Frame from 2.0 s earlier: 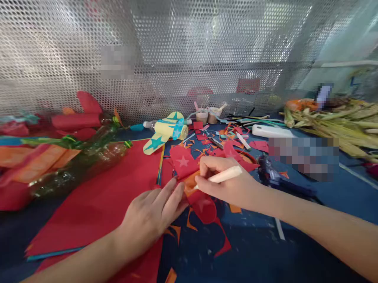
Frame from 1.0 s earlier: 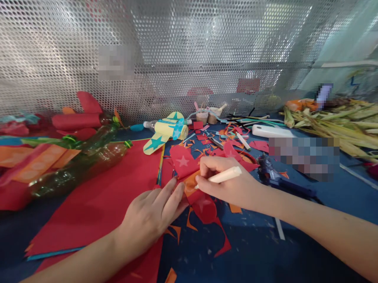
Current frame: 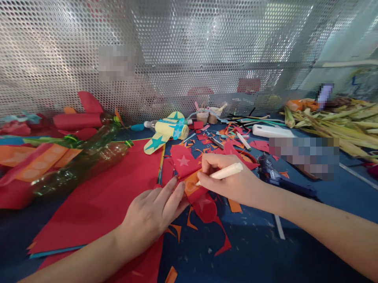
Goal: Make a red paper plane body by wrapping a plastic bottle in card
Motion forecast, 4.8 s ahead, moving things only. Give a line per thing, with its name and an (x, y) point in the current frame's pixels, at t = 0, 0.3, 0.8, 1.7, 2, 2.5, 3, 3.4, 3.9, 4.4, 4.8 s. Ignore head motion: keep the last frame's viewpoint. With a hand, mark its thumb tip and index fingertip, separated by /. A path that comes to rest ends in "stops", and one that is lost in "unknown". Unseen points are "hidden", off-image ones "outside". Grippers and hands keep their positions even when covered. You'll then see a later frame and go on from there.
white marker pen: (221, 174) (221, 174) (219, 173) (218, 175) stops
right hand: (201, 177)/(214, 179) (201, 179)/(212, 180) (197, 176)/(210, 178) (195, 178)/(207, 180) (193, 181)/(205, 182) (193, 182)/(205, 183) (191, 184)/(203, 184) (192, 185)/(204, 186) (194, 182)/(207, 184) stops

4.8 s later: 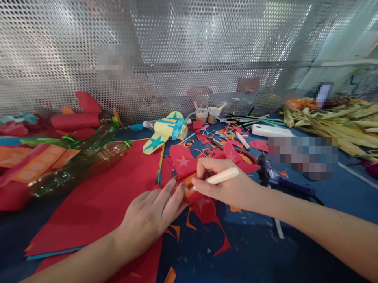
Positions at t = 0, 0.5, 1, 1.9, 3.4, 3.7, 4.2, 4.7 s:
right hand: (194, 183)/(205, 185) (196, 182)/(207, 184) (198, 180)/(208, 182) (199, 180)/(209, 182) (195, 177)/(208, 178) stops

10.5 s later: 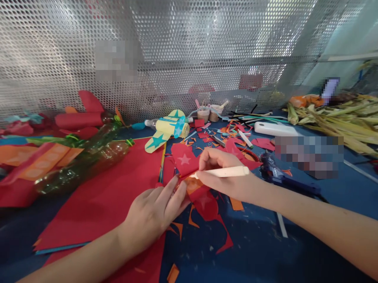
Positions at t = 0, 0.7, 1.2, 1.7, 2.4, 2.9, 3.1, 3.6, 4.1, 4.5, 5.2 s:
right hand: (198, 177)/(205, 173) (197, 175)/(210, 176) (199, 176)/(213, 177) (200, 176)/(214, 176) (201, 173)/(215, 174) (199, 174)/(213, 175) (199, 174)/(213, 176) (199, 174)/(213, 176) (202, 171)/(215, 174) (198, 173)/(212, 175) (201, 174)/(215, 177)

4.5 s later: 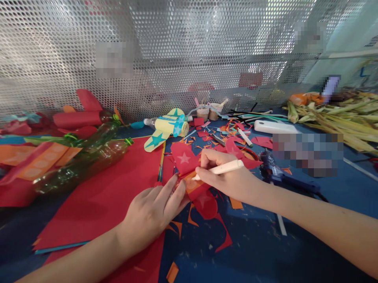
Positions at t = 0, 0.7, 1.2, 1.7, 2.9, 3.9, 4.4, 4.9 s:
white marker pen: (220, 170) (221, 170) (278, 155) (228, 159) (223, 163) (222, 164) stops
right hand: (197, 172)/(211, 174) (200, 173)/(215, 176) (220, 143)/(232, 151) (205, 164)/(217, 162) (202, 167)/(213, 167) (203, 170)/(213, 169) (205, 171)/(214, 171) (206, 174)/(216, 172)

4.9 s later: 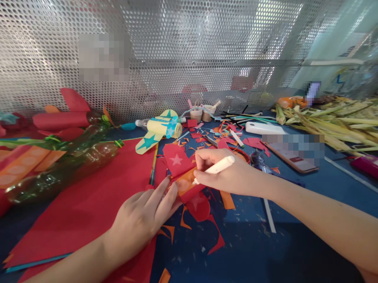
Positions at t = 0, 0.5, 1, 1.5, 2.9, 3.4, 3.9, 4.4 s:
white marker pen: (215, 169) (215, 169) (216, 169) (215, 169) (218, 164) (219, 163) stops
right hand: (198, 176)/(208, 174) (198, 176)/(207, 174) (199, 176)/(208, 174) (200, 176)/(210, 173) (203, 170)/(213, 169) (204, 169)/(212, 168) (202, 166)/(212, 167) (202, 166)/(213, 166)

